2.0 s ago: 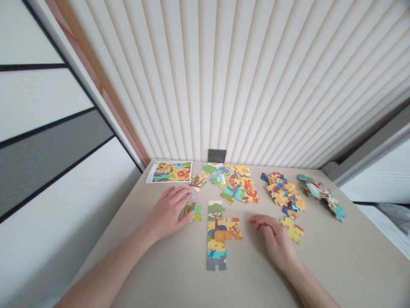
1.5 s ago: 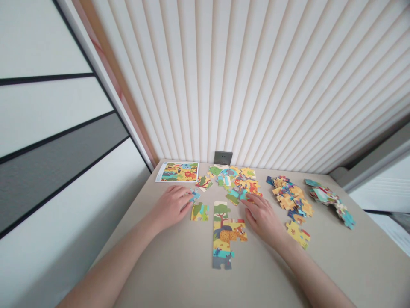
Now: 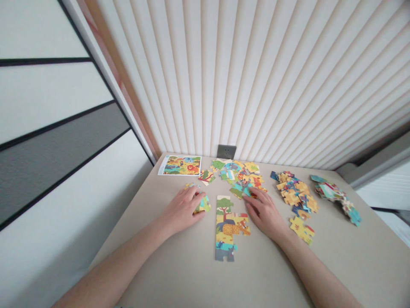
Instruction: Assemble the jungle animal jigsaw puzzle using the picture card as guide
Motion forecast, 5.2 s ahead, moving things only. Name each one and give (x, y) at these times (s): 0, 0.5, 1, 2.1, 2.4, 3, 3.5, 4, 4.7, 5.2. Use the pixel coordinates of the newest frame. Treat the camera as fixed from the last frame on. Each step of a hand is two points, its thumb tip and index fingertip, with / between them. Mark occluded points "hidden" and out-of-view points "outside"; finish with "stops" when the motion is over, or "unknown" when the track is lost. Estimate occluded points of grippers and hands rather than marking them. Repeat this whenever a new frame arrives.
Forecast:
green treetop puzzle piece: (218, 164) (218, 164) (218, 164) (217, 166) (220, 168) (221, 173) (245, 208) (248, 201) (213, 180) (211, 179)
left hand: (203, 211)/(207, 197) (205, 211)/(202, 201) (183, 183)/(184, 181) (199, 194)/(206, 184) (200, 195)/(206, 192) (199, 195)/(205, 188) (201, 198)/(207, 195) (214, 224)/(222, 214) (214, 224)/(222, 217) (198, 193)/(202, 181)
right hand: (249, 205)/(243, 198) (255, 201)/(253, 193) (252, 197)/(251, 190) (218, 170)/(218, 164) (221, 173)/(221, 164) (226, 179)/(223, 165) (253, 219)/(251, 199) (253, 210)/(253, 193) (218, 187)/(217, 172) (233, 182)/(231, 174)

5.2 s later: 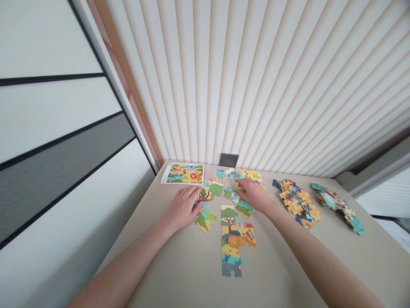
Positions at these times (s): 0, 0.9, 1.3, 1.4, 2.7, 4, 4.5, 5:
yellow puzzle piece with green leaves: hidden (253, 175) (253, 174) (252, 175) (263, 259) (273, 280) (270, 274) (270, 274)
left hand: (202, 202)/(206, 190) (204, 201)/(204, 188) (203, 202)/(204, 190) (203, 202)/(204, 190) (203, 202)/(204, 190) (204, 207)/(209, 200) (196, 219)/(200, 209) (201, 232)/(206, 212)
right hand: (237, 190)/(234, 183) (249, 179)/(256, 173) (252, 178)/(255, 171) (252, 179)/(255, 170) (264, 275)/(269, 241) (287, 297)/(271, 256) (280, 257)/(269, 236) (252, 216)/(246, 211)

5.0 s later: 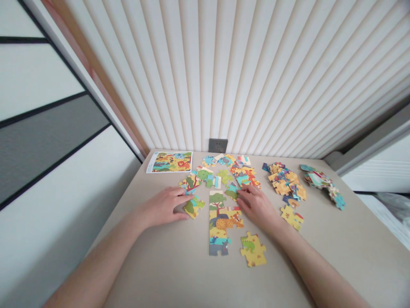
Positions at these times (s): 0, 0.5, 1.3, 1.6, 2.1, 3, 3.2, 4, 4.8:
turquoise and green puzzle piece: (233, 191) (233, 191) (237, 195) (239, 198) (240, 199) (245, 199) (237, 232) (231, 243) (232, 240)
left hand: (189, 217)/(195, 198) (191, 215)/(195, 198) (204, 229)/(219, 216) (204, 227)/(218, 216) (203, 224)/(217, 215) (203, 223)/(215, 215) (204, 224)/(213, 216) (205, 226)/(211, 216) (213, 251)/(224, 237)
right hand: (240, 199)/(235, 194) (239, 203)/(237, 196) (243, 203)/(241, 188) (248, 206)/(242, 187) (243, 206)/(241, 187) (251, 209)/(244, 187) (250, 240)/(231, 213) (241, 252)/(229, 244) (251, 261)/(245, 228)

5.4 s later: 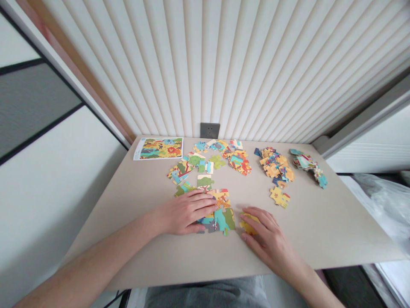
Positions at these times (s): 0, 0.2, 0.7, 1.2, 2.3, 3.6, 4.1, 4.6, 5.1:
turquoise and green puzzle piece: (224, 220) (223, 220) (223, 220) (221, 221) (225, 238) (225, 219) (227, 220) stops
left hand: (207, 231)/(220, 208) (207, 232)/(220, 208) (207, 233)/(218, 211) (206, 233)/(216, 215) (207, 230)/(216, 211) (204, 228)/(215, 212) (202, 227)/(215, 215) (201, 221)/(214, 204) (200, 217)/(215, 202)
right hand: (247, 234)/(239, 218) (237, 236)/(227, 224) (233, 235)/(224, 228) (231, 234)/(222, 229) (227, 254)/(227, 234) (237, 226)/(225, 217) (238, 227)/(226, 216) (238, 228)/(226, 217) (239, 231)/(225, 216)

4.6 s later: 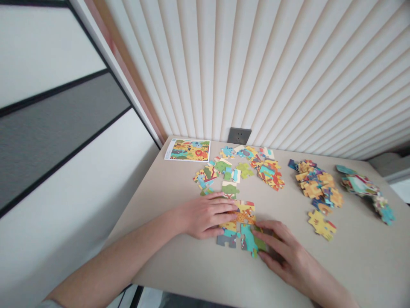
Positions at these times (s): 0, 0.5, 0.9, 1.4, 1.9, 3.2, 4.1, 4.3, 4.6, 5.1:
turquoise and green puzzle piece: (252, 240) (253, 243) (277, 210) (271, 203) stops
gray hippo puzzle piece: hidden hidden hidden (252, 152) (249, 150) (241, 237) (244, 239) stops
left hand: (226, 235)/(240, 219) (224, 230)/(242, 217) (223, 230)/(244, 223) (223, 232)/(243, 224) (222, 232)/(243, 224) (225, 230)/(245, 223) (224, 230)/(242, 230) (223, 229)/(242, 228) (220, 229)/(242, 235) (218, 227)/(242, 236)
right hand: (266, 253)/(253, 236) (268, 257)/(253, 236) (286, 218)/(277, 202) (272, 178)/(266, 174) (246, 156)/(249, 144) (246, 252)/(244, 236) (246, 265)/(241, 246) (249, 267)/(242, 246) (273, 295)/(259, 275) (287, 259)/(294, 234)

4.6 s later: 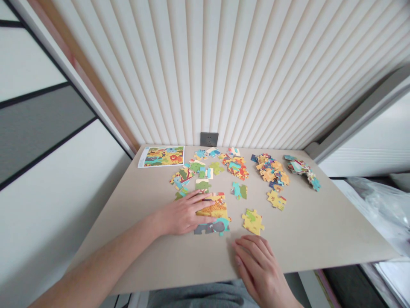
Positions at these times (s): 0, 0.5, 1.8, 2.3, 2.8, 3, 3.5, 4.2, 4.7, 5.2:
yellow puzzle piece with green leaves: (253, 222) (253, 221) (246, 212) (254, 214) stops
left hand: (199, 222)/(217, 221) (197, 221)/(218, 221) (201, 224)/(216, 221) (201, 222)/(216, 219) (170, 180)/(175, 178) (163, 175)/(168, 171) (166, 177)/(170, 172) (174, 180)/(179, 176) (191, 207)/(201, 194) (200, 222)/(210, 207)
right hand: (243, 260)/(231, 247) (254, 232)/(257, 210) (250, 221)/(248, 201) (258, 224)/(256, 204) (262, 223)/(257, 215) (265, 224)/(259, 220) (269, 223)/(260, 212) (266, 218)/(257, 211) (233, 176)/(233, 162) (235, 175)/(235, 162)

